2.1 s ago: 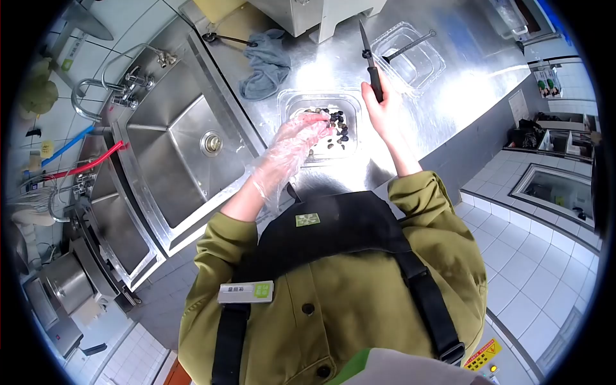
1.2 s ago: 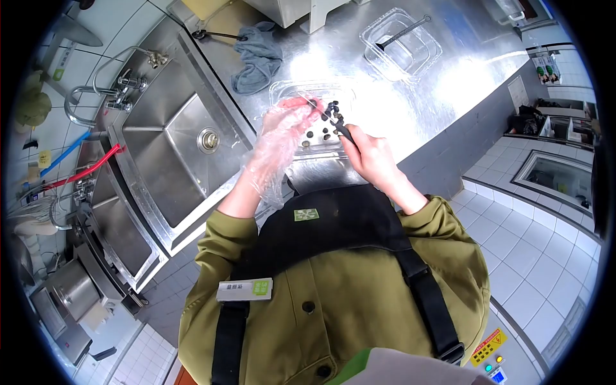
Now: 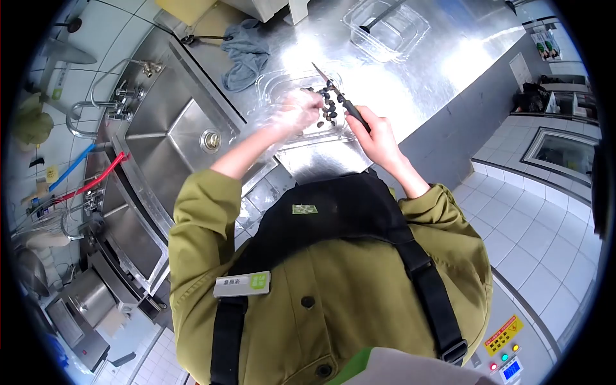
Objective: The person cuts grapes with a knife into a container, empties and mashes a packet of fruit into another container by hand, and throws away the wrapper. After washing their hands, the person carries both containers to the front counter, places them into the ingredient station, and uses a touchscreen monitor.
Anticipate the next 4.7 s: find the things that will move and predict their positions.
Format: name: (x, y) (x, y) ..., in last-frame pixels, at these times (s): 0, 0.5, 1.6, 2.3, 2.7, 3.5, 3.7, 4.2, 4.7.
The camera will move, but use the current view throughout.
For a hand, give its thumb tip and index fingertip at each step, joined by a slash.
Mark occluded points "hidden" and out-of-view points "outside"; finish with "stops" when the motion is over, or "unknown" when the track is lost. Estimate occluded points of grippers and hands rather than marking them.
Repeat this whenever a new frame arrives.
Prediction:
black-handled knife: (345, 102) (328, 104) (325, 105) (314, 102) (338, 89) (347, 91) (348, 95) (332, 111) (337, 110)
left hand: (316, 113)/(321, 107) (285, 86)/(287, 73) (262, 91)/(268, 81) (274, 90)/(276, 71) (295, 116)/(304, 111) (312, 110)/(311, 108) (317, 104)/(323, 99) (285, 89)/(291, 80) (272, 90)/(279, 78)
right hand: (351, 120)/(349, 114) (340, 123)/(334, 117) (338, 125)/(336, 112) (327, 118)/(324, 103) (345, 107)/(346, 93) (353, 109)/(353, 96) (355, 113)/(354, 101) (342, 127)/(338, 117) (350, 129)/(344, 114)

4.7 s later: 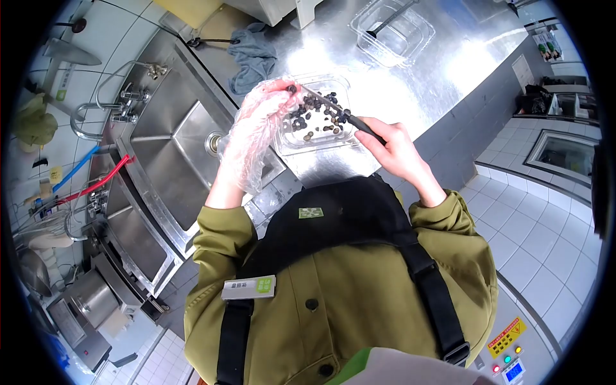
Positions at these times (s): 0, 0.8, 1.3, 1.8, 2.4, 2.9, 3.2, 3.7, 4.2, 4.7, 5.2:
black-handled knife: (346, 116) (323, 110) (346, 90) (345, 112) (336, 117) (336, 113) (335, 113) (338, 93) (351, 93) (339, 121) (337, 122)
small dark grape: (292, 89) (302, 93) (328, 73) hidden hidden hidden hidden hidden hidden hidden hidden
small dark grape: hidden hidden hidden hidden hidden (287, 92) (294, 90) (314, 76) (330, 71) hidden hidden
small dark grape: hidden hidden hidden hidden hidden hidden hidden hidden hidden (295, 96) (311, 109)
left hand: (282, 95)/(289, 83) (291, 98)/(300, 91) (332, 113)/(332, 112) (293, 95)/(297, 83) (295, 99)/(304, 90) (278, 98)/(281, 89) (286, 96)/(291, 87) (309, 96)/(310, 81) (331, 114)/(330, 115) (287, 99)/(294, 88) (304, 108)/(310, 100)
right hand: (359, 134)/(354, 120) (339, 126)/(336, 109) (355, 112)/(352, 100) (353, 129)/(349, 120) (349, 135)/(343, 124) (349, 132)/(344, 120) (346, 130)/(342, 116) (348, 110)/(347, 93) (357, 112)/(355, 99) (349, 136)/(345, 125) (351, 137)/(346, 123)

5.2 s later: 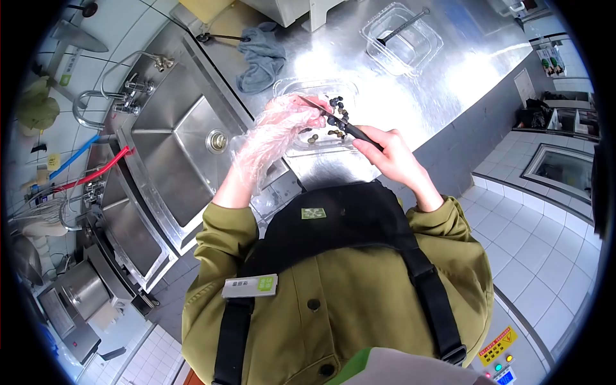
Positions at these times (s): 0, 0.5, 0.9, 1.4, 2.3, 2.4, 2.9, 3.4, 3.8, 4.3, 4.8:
black-handled knife: (346, 126) (345, 120) (327, 129) (351, 109) (368, 99) (367, 101) (372, 109) (348, 127) (344, 127) (340, 123) (328, 123)
small dark grape: hidden (300, 95) (302, 109) (334, 88) (356, 77) (355, 78) (361, 85) hidden hidden hidden hidden
small dark grape: hidden hidden hidden hidden hidden hidden hidden hidden hidden (300, 97) (313, 109)
left hand: (316, 110)/(322, 103) (289, 100)/(294, 91) (293, 111)/(298, 98) (326, 106)/(319, 103) (347, 130)/(346, 124) (350, 130)/(348, 125) (343, 118)/(345, 112) (306, 102)/(313, 92) (308, 108)/(312, 98) (290, 100)/(294, 93) (306, 113)/(305, 93)
right hand: (359, 142)/(354, 128) (356, 142)/(354, 124) (338, 144)/(337, 124) (356, 126)/(356, 112) (369, 120)/(367, 108) (368, 122)/(366, 109) (373, 127)/(370, 115) (356, 144)/(352, 132) (355, 143)/(351, 130) (349, 140)/(346, 124) (338, 139)/(337, 122)

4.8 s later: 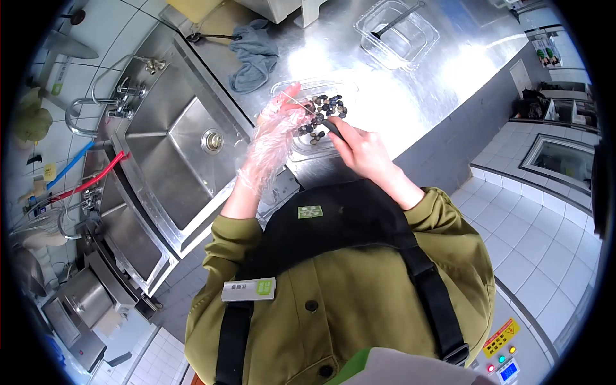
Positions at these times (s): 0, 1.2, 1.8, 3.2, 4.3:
black-handled knife: (324, 121) (370, 101) (347, 135) (332, 125) (375, 137)
small dark grape: hidden hidden (313, 108) (297, 101) hidden
left hand: (301, 112)/(299, 91) (338, 126)/(341, 122) (310, 113)/(313, 101) (298, 110)/(289, 88) (325, 111)/(322, 99)
right hand: (335, 137)/(334, 120) (374, 124)/(369, 114) (358, 150)/(353, 138) (344, 143)/(343, 123) (385, 147)/(379, 156)

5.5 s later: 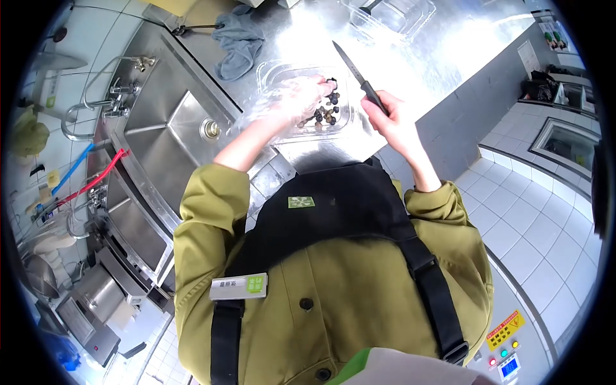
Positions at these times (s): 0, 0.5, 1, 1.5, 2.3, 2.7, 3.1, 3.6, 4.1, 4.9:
left hand: (335, 93)/(332, 94) (305, 94)/(304, 89) (311, 93)/(317, 85) (306, 94)/(307, 86) (316, 90)/(322, 87) (308, 95)/(313, 93) (331, 122)/(323, 124) (306, 114)/(311, 110) (310, 99)/(320, 90) (316, 114)/(317, 108)
right hand: (364, 102)/(367, 101) (346, 101)/(359, 90) stops

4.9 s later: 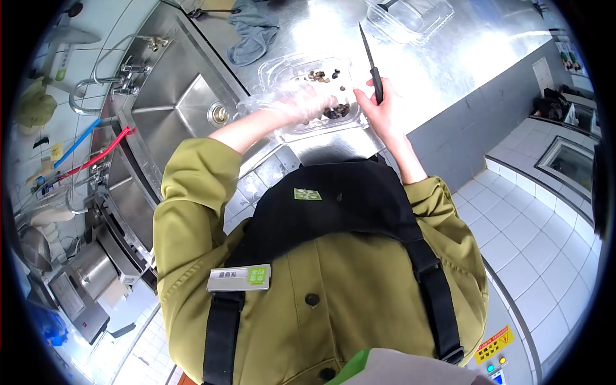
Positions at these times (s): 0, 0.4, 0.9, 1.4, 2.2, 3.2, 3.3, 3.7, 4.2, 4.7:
black-handled knife: (373, 68) (373, 69) (373, 67) (374, 83) (353, 111) (354, 109) (349, 109) (336, 105) (321, 89) (361, 97)
small dark grape: hidden hidden hidden hidden (306, 81) (293, 76) (294, 77) (307, 85) hidden hidden
left hand: (325, 105)/(327, 99) (304, 83)/(307, 84) (332, 83)/(327, 81) (323, 73)/(328, 68) (293, 85)/(301, 71) (280, 76)/(289, 66) (281, 78)/(289, 66) (293, 86)/(301, 71) (295, 72)/(302, 65) (299, 93)/(296, 89)
right hand: (356, 92)/(369, 86) (355, 91)/(368, 85) (357, 92)/(369, 86) (373, 100)/(376, 90) (365, 128)/(364, 112) (371, 127)/(368, 108) (364, 128)/(362, 108) (351, 120)/(348, 100) (336, 105)/(331, 100) (381, 116)/(378, 98)

